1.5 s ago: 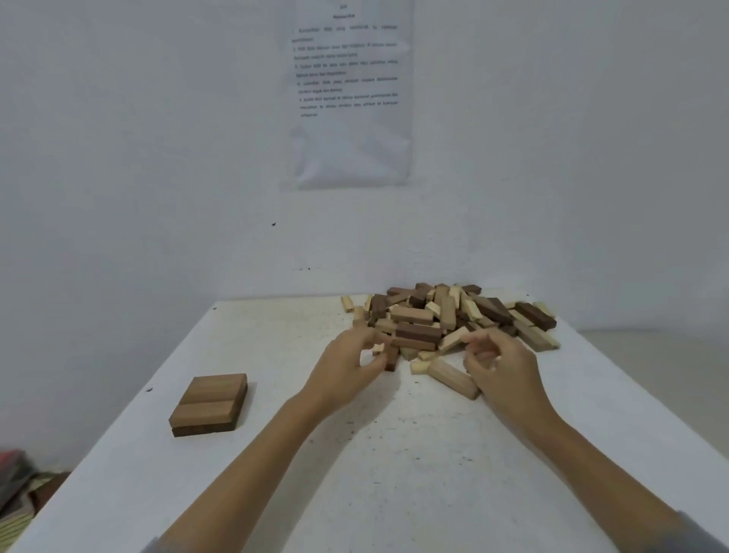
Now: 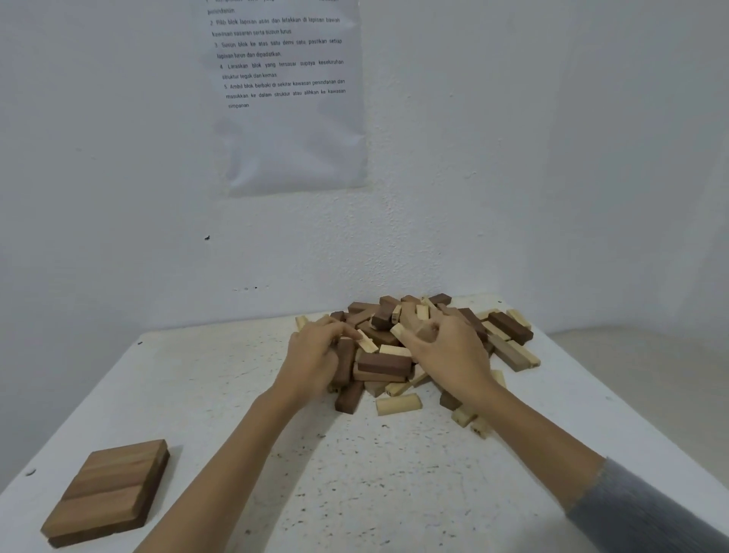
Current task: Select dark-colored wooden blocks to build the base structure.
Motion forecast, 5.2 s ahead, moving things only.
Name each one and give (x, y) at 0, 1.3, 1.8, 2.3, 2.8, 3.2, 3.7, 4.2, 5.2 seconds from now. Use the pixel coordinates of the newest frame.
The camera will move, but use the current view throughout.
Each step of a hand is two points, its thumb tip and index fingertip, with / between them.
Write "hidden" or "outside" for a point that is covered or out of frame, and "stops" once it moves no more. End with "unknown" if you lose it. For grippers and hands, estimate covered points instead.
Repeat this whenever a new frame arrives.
light brown wooden block: hidden (527, 337) (408, 382) (319, 482) (329, 496) stops
light brown wooden block: hidden hidden (456, 411) (359, 478) (356, 481) (356, 481) (355, 480) (354, 483) (355, 488)
light brown wooden block: hidden (567, 347) (492, 384) (376, 434) (392, 444) (380, 462) (377, 482) (377, 487) (379, 491)
left hand: (317, 349)/(359, 336) (526, 343)/(524, 324) (420, 358)/(419, 364) (325, 427)/(335, 437) (308, 450)/(332, 432) (319, 474)/(342, 445) (353, 538)/(342, 423) (350, 533)/(338, 416) (348, 543)/(331, 404)
right hand: (401, 328)/(424, 354) (572, 311)/(563, 334) (458, 359)/(446, 394) (335, 423)/(363, 453) (388, 421)/(376, 413) (378, 436)/(373, 419) (362, 525)/(345, 417) (364, 531)/(348, 413) (360, 545)/(349, 419)

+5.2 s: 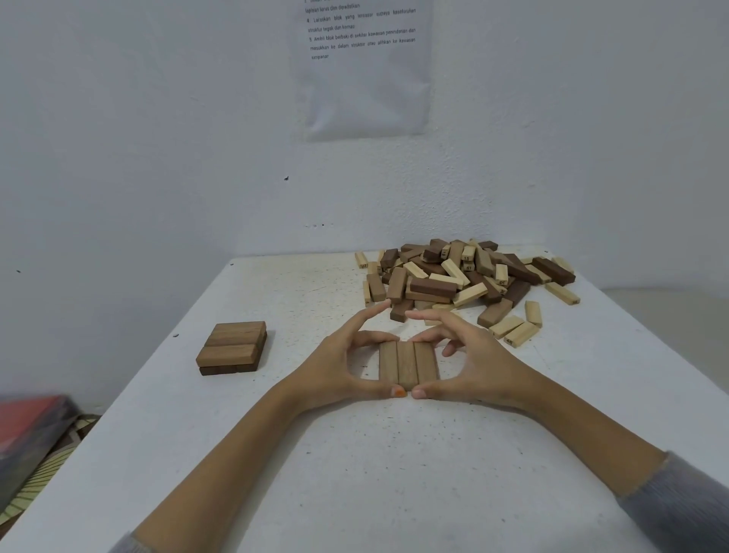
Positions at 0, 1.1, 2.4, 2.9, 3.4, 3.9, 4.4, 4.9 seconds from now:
light brown wooden block: (388, 363) (386, 359) (209, 335) stops
light brown wooden block: (407, 364) (405, 360) (227, 334) stops
light brown wooden block: (426, 363) (425, 358) (245, 333) stops
left hand: (401, 393)/(391, 302) (395, 391)/(391, 302) (212, 362)/(222, 292) (213, 363)/(228, 301) (219, 366)/(231, 302) (220, 368)/(232, 307) (219, 381)/(234, 305) (159, 288)/(189, 296)
right hand: (410, 394)/(405, 313) (411, 400)/(405, 318) (222, 359)/(232, 299) (223, 359)/(236, 302) (221, 364)/(235, 302) (225, 363)/(234, 300) (222, 366)/(241, 286) (269, 299)/(276, 294)

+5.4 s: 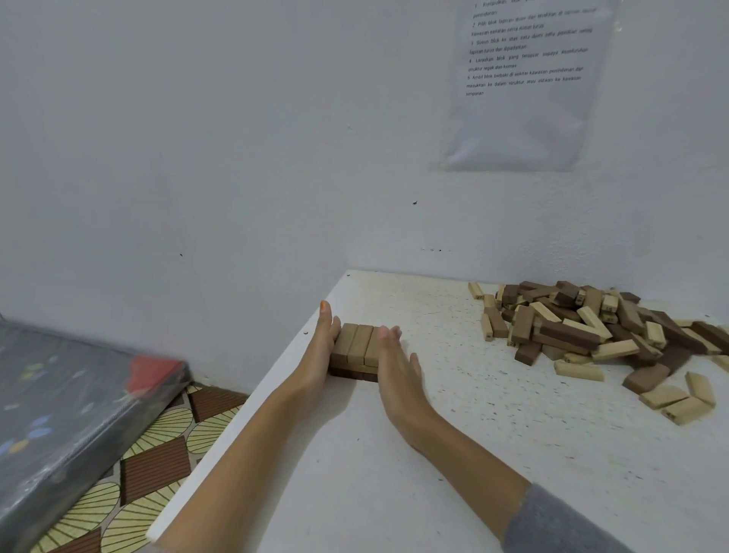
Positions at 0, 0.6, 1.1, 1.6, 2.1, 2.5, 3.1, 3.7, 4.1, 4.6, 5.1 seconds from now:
dark brown wooden block: (568, 334) (568, 334) (568, 334) (568, 334) (578, 335) (582, 337) (600, 275) (592, 261) (593, 259) (579, 261) (565, 376)
dark brown wooden block: hidden hidden hidden hidden (646, 344) (646, 345) outside (657, 278) (646, 283) (670, 253) (639, 358)
dark brown wooden block: hidden hidden hidden hidden hidden hidden (656, 286) (629, 295) (624, 292) (632, 264) (596, 382)
left hand: (330, 297)/(341, 316) (335, 298)/(347, 316) (404, 312)/(407, 284) (561, 333)/(569, 318) (586, 348)/(594, 317) (590, 340)/(594, 324) (611, 267)/(616, 272) (606, 241)/(603, 251) (606, 239)/(603, 247) (593, 237)/(592, 240) (575, 353)/(582, 345)
right hand: (381, 329)/(394, 322) (378, 332)/(391, 318) (440, 315)/(425, 299) (624, 341)/(614, 319) (627, 363)/(650, 342) (638, 352)/(649, 329) outside (614, 283)/(646, 293) (601, 289)/(641, 296) (628, 246)/(627, 242) (588, 343)/(585, 348)

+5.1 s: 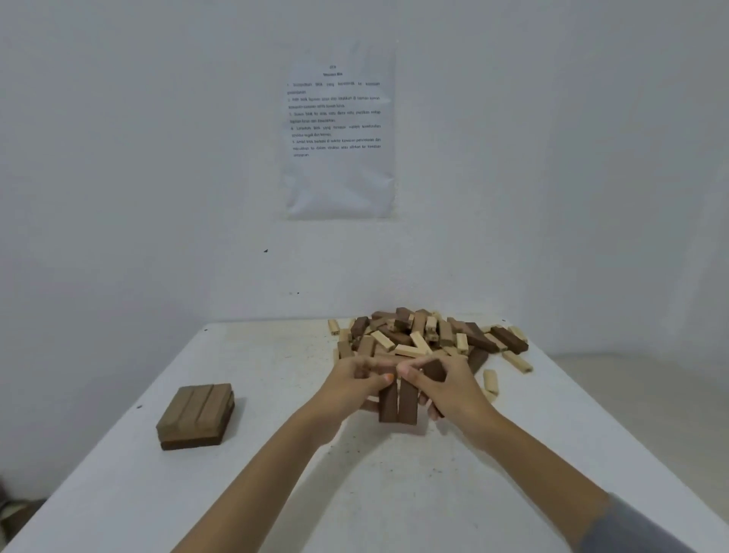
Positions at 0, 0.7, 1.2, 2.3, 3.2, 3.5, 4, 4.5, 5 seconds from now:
dark brown wooden block: (388, 399) (368, 441) (368, 441) (380, 455) (392, 447) stops
dark brown wooden block: (434, 372) (424, 422) (407, 440) (407, 435) (389, 416) stops
dark brown wooden block: (408, 399) (387, 439) (388, 440) (393, 445) (391, 430) stops
left hand: (391, 376)/(398, 368) (361, 414)/(368, 409) (379, 467)/(375, 401) (383, 463)/(378, 397) (385, 456)/(359, 402) (388, 463)/(357, 400) (392, 459)/(358, 402) (388, 455)/(380, 397) (380, 461)/(379, 430)
right hand: (398, 367)/(399, 370) (416, 399)/(402, 389) (391, 410)/(390, 392) (392, 479)/(383, 399) (402, 453)/(415, 398) (401, 454)/(416, 400) (400, 454)/(415, 401) (399, 448)/(392, 400) (400, 455)/(393, 427)

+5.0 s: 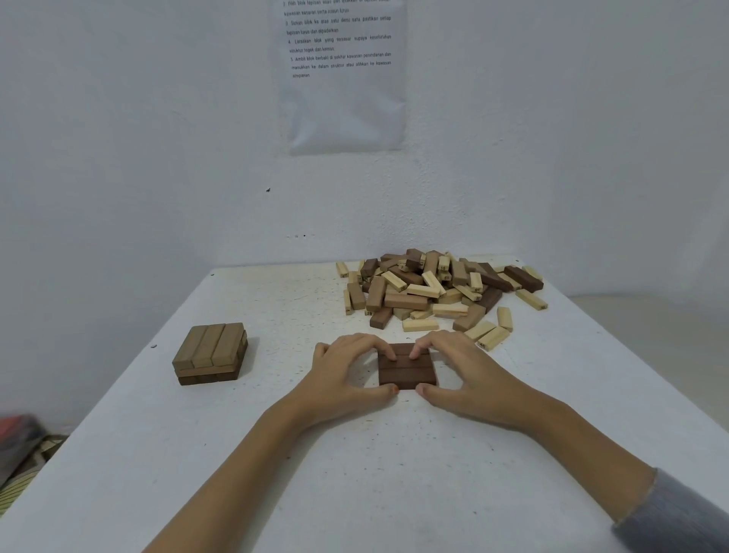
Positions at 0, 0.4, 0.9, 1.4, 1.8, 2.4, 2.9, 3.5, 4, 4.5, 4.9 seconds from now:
dark brown wooden block: (407, 377) (406, 378) (405, 382) (355, 352) (237, 320) (204, 331) (202, 345) stops
dark brown wooden block: (404, 348) (404, 348) (401, 348) (357, 323) (244, 292) (214, 307) (212, 320) stops
dark brown wooden block: (406, 361) (405, 362) (402, 363) (356, 336) (241, 305) (210, 317) (208, 332) stops
left hand: (397, 388)/(394, 360) (398, 389)/(395, 359) (393, 391)/(377, 334) (339, 357)/(326, 302) (217, 329)/(214, 275) (189, 340)/(188, 293) (188, 353)/(191, 306) (190, 358)/(195, 312) (173, 332)/(203, 331) (167, 315)/(200, 315) (145, 309)/(186, 312)
right hand: (415, 384)/(409, 358) (416, 385)/(410, 357) (412, 393)/(413, 323) (367, 366)/(378, 309) (249, 335)/(271, 280) (217, 339)/(237, 292) (213, 352)/(232, 304) (213, 355)/(232, 307) (220, 356)/(251, 304) (220, 351)/(249, 309) (229, 309)/(249, 305)

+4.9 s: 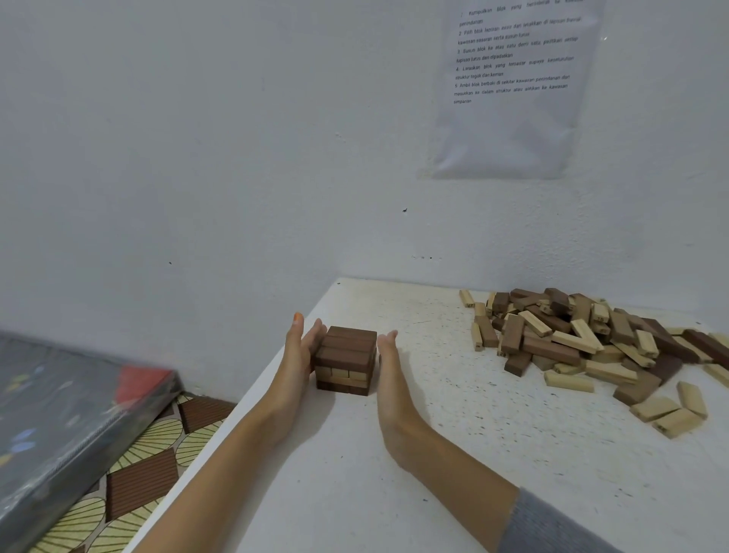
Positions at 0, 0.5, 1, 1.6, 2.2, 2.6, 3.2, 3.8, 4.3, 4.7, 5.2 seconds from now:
medium brown wooden block: (551, 350) (551, 350) (551, 350) (551, 350) (551, 350) (551, 350) (555, 350) (619, 330) (675, 328) (654, 282) hidden
medium brown wooden block: hidden hidden hidden hidden hidden hidden hidden hidden (548, 307) (549, 279) (542, 281)
left hand: (303, 313)/(327, 319) (312, 318)/(337, 321) (312, 316)/(337, 319) (324, 326)/(327, 301) (514, 372)/(514, 354) (535, 353)/(527, 344) (527, 338)/(515, 320) (557, 317)/(571, 315) (559, 323)/(553, 305) (563, 265)/(555, 261) (555, 265)/(548, 262)
right hand: (375, 327)/(384, 323) (368, 333)/(385, 325) (368, 330)/(385, 324) (399, 331)/(403, 317) (558, 377)/(541, 359) (601, 355)/(576, 344) (557, 350)/(554, 327) (639, 305)/(633, 314) (659, 290)/(658, 303) (626, 285)/(625, 289) (584, 291)/(598, 296)

